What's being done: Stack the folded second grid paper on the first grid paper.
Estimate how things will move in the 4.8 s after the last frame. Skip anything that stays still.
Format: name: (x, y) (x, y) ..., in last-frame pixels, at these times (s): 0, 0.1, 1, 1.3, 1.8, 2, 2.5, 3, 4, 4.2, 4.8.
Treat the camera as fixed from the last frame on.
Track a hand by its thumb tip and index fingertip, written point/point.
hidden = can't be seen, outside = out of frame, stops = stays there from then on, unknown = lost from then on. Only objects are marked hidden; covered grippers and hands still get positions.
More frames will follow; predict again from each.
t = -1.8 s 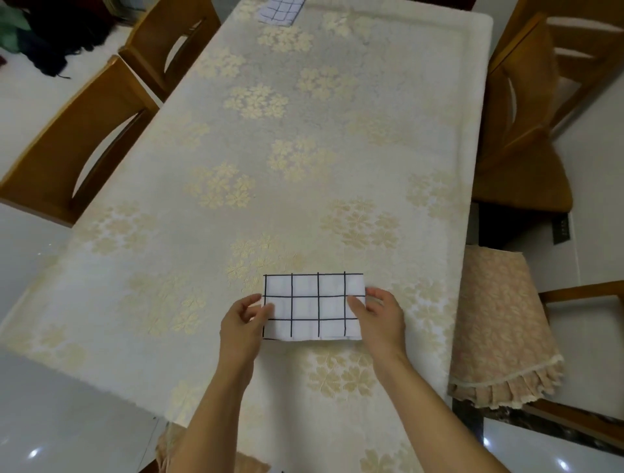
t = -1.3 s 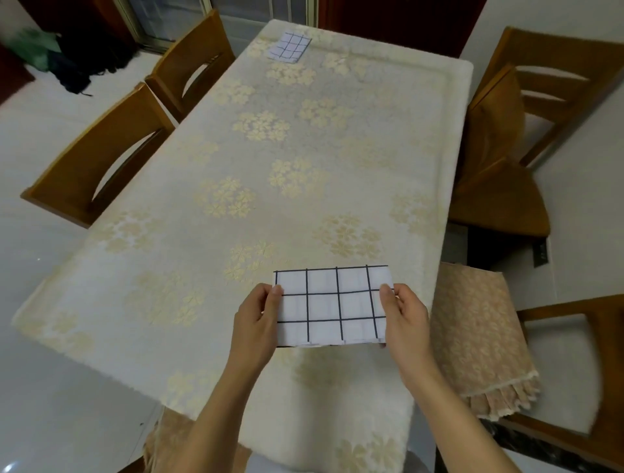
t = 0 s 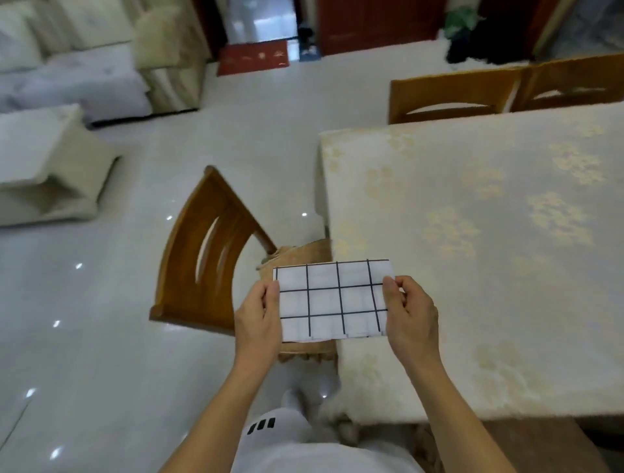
folded white grid paper: (333, 300) (301, 304) outside outside outside outside (13, 202) (61, 132) (159, 75) (191, 61) (264, 45)
left hand: (275, 283)/(284, 299) (239, 295)/(251, 309) outside outside outside outside outside (30, 127)/(30, 137) (142, 62)/(140, 72) (176, 47)/(172, 56) (257, 31)/(253, 38)
right hand: (389, 280)/(384, 300) (354, 279)/(348, 295) (40, 352)/(50, 368) outside outside (5, 237)/(5, 249) (53, 181)/(50, 192) (92, 120)/(90, 130) (184, 76)/(178, 81) (216, 63)/(211, 69) (283, 51)/(274, 53)

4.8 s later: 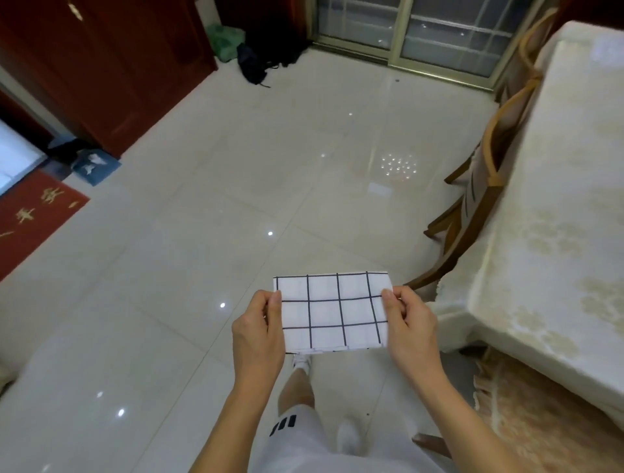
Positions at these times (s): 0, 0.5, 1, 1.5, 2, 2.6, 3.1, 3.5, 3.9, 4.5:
folded white grid paper: (333, 312) (322, 185) (360, 138) (428, 78) (438, 57) outside outside outside outside outside
left hand: (274, 296)/(283, 315) (280, 167)/(282, 180) (323, 118)/(323, 130) (393, 61)/(392, 74) (408, 39)/(408, 49) outside outside outside outside outside
right hand: (386, 292)/(384, 311) (369, 178)/(363, 192) (402, 137)/(396, 151) (468, 76)/(462, 89) (473, 57)/(466, 70) outside/(465, 4) outside outside outside outside

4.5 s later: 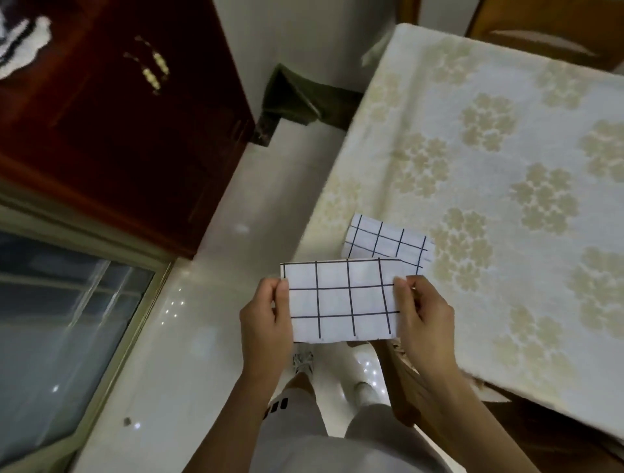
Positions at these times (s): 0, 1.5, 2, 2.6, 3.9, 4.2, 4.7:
folded white grid paper: (342, 300) (386, 250) (385, 251) (386, 252) (390, 241) (388, 246) (387, 252)
left hand: (283, 283)/(291, 295) (345, 240)/(341, 235) (351, 278)/(357, 253) (357, 294)/(356, 260) (367, 283)/(359, 247) (363, 288)/(356, 253) (354, 302)/(348, 266)
right hand: (401, 283)/(393, 301) (433, 267)/(433, 275) (406, 291)/(416, 268) (384, 308)/(406, 283) (384, 289)/(409, 268) (383, 296)/(407, 275) (384, 313)/(408, 290)

